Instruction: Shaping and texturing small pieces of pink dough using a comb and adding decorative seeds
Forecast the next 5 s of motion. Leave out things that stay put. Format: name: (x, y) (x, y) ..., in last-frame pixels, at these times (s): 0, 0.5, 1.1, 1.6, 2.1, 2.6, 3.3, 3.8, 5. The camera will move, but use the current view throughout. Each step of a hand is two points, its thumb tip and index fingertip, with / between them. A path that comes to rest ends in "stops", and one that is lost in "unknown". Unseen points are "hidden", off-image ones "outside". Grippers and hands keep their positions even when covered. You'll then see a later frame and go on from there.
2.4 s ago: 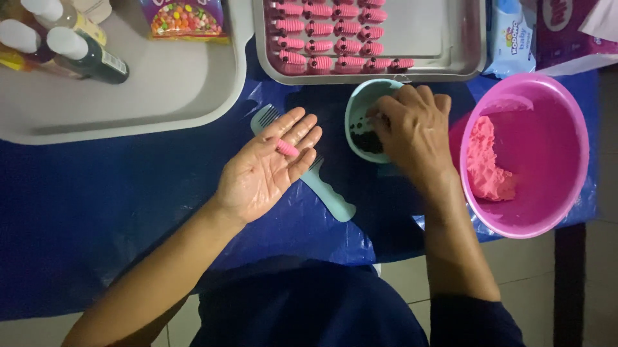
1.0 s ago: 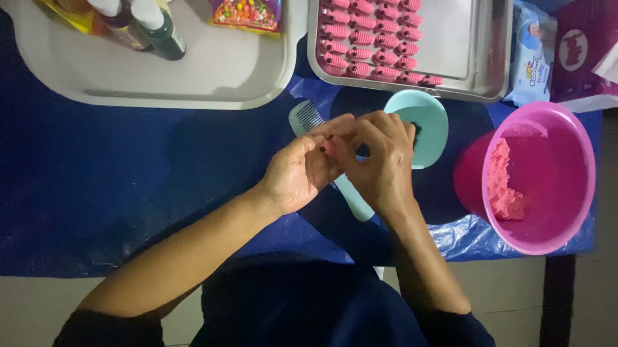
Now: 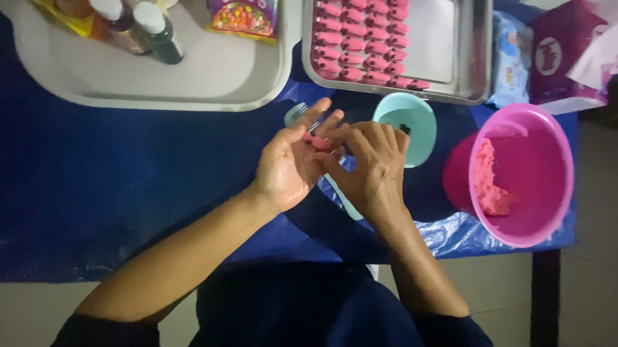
small ridged pink dough piece: (318, 143) (424, 81) (416, 73) stops
left hand: (303, 130)/(328, 103) (298, 122)/(331, 96) (296, 114)/(329, 90) (300, 111)/(331, 93) (335, 142)/(346, 121) (452, 269)/(564, 306) (505, 205)/(526, 213) (489, 180)/(502, 180) (564, 142)/(560, 135)
right hand: (329, 150)/(331, 146) (428, 90)/(435, 81) (421, 74)/(425, 68) (423, 75)/(426, 66) (449, 60)/(450, 44) (519, 150)/(514, 152) (481, 173)/(499, 165) (485, 170)/(500, 164) (549, 168)/(557, 155)

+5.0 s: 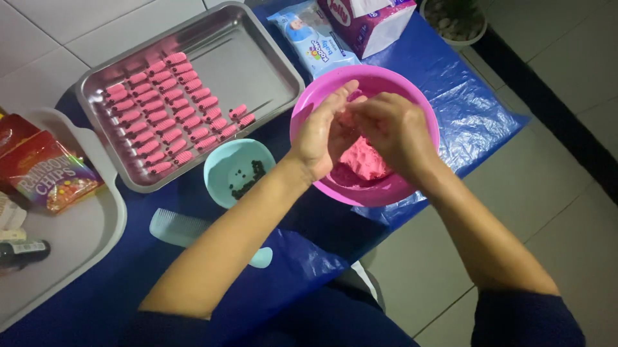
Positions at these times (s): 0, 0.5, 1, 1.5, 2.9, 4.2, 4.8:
small pink dough piece: (346, 118) (351, 117) (330, 112) (334, 114) hidden hidden hidden
left hand: (342, 94)/(354, 80) (344, 103)/(344, 77) (323, 93)/(323, 74) (343, 106)/(342, 85) (317, 170)/(285, 74) (266, 200)/(252, 115) (278, 81)/(348, 64)
right hand: (352, 122)/(344, 108) (357, 120)/(366, 114) (381, 128)/(365, 118) (344, 120)/(349, 112) (331, 157)/(303, 64) (329, 117)/(304, 34) (302, 138)/(280, 39)

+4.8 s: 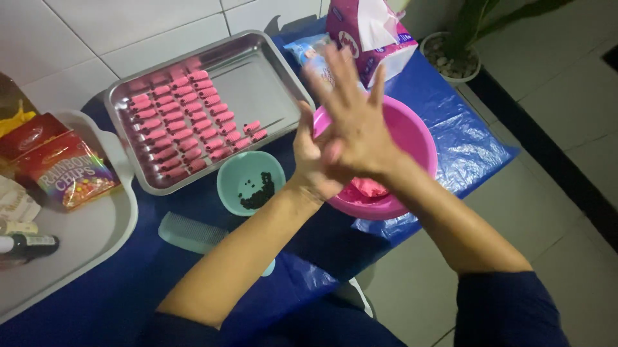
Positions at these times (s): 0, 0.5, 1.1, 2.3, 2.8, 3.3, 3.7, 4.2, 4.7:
small pink dough piece: hidden hidden (320, 137) hidden hidden hidden (207, 202) (182, 200) (221, 190)
light blue comb: (209, 240) (209, 240) (209, 240) (209, 240) (209, 240) (209, 240) (209, 240) (209, 240) (222, 242)
left hand: (302, 103)/(364, 93) (344, 122)/(366, 101) (316, 115)/(339, 94) (343, 142)/(363, 116) (307, 139)/(332, 147) (260, 159)/(288, 149) (168, 189)/(214, 160) (138, 185)/(180, 138) (196, 254)/(197, 218)
right hand: (323, 155)/(309, 68) (375, 82)/(380, 70) (381, 157)/(364, 149) (422, 121)/(414, 29) (308, 143)/(330, 43) (258, 197)/(260, 98) (223, 157)/(220, 129) (182, 200)/(186, 192) (219, 196)/(220, 187)

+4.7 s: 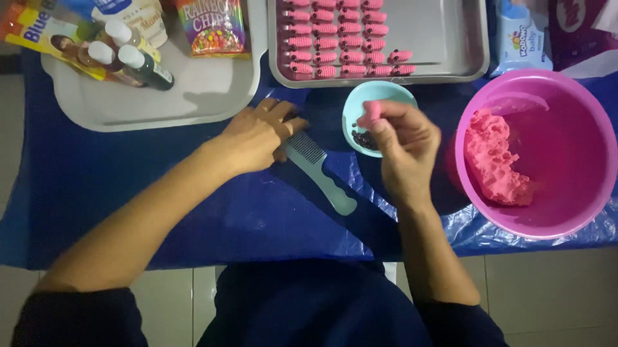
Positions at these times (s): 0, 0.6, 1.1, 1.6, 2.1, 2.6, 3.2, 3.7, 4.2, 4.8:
small pink dough piece: (371, 113) (320, 141) (324, 135) (332, 146) (378, 143) (394, 128) (392, 110) (382, 117) (346, 116) (327, 108)
light blue comb: (311, 162) (313, 192) stops
left hand: (284, 160)/(300, 126) (273, 153)/(278, 144) (278, 214)/(280, 167) (338, 154)/(341, 133) (396, 157)/(395, 129) (407, 138)/(411, 120) (386, 105)/(406, 111) (377, 105)/(406, 108) (352, 100)/(387, 48) (270, 141)/outside
right hand: (369, 119)/(368, 110) (315, 148)/(317, 137) (329, 135)/(314, 130) (340, 151)/(342, 127) (389, 146)/(397, 135) (426, 138)/(426, 138) (538, 128)/(543, 121) (379, 117)/(386, 109) (376, 108)/(378, 2) (280, 119)/outside

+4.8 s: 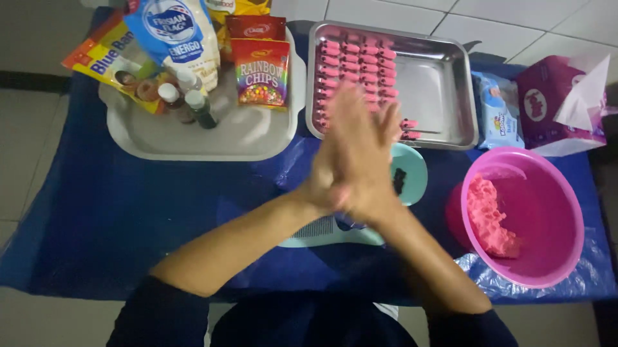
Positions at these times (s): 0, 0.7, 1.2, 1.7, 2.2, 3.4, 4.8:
small pink dough piece: (372, 168) (351, 160) (343, 153) hidden hidden hidden (345, 145)
left hand: (349, 194)/(352, 89) (329, 113)/(386, 108) (331, 108)/(375, 92) (364, 127)/(397, 119) (345, 126)/(370, 75) (329, 103)/(376, 97) (330, 99)/(363, 87)
right hand: (359, 178)/(352, 81) (348, 121)/(364, 82) (414, 165)/(380, 76) (370, 129)/(370, 46) (344, 172)/(330, 96) (307, 143)/(318, 63) (349, 152)/(347, 133)

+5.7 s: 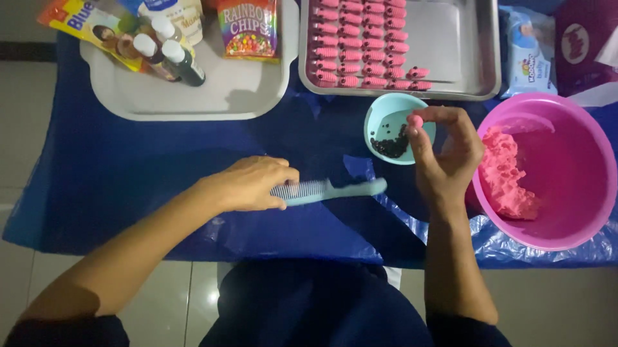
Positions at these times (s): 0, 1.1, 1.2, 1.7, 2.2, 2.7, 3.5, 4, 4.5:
small pink dough piece: (415, 121) (318, 130) (320, 133) (312, 129) (302, 124) (310, 121) (311, 125) (302, 131) (301, 136)
light blue comb: (323, 191) (327, 138) (327, 140) (284, 127) (308, 138) (324, 140) (315, 143) (300, 114) (300, 114)
left hand: (284, 210)/(289, 189) (286, 117)/(309, 106) (285, 120)/(309, 109) (269, 118)/(299, 106) (269, 119)/(308, 104) (262, 118)/(300, 108) (288, 125)/(282, 89) (293, 122)/(324, 111) (291, 118)/(327, 112)
right hand: (408, 119)/(416, 117) (315, 101)/(315, 78) (299, 84)/(299, 56) (268, 96)/(278, 49) (278, 79)/(289, 32) (325, 91)/(323, 66) (311, 129)/(315, 124) (305, 136)/(307, 128) (391, 135)/(391, 130)

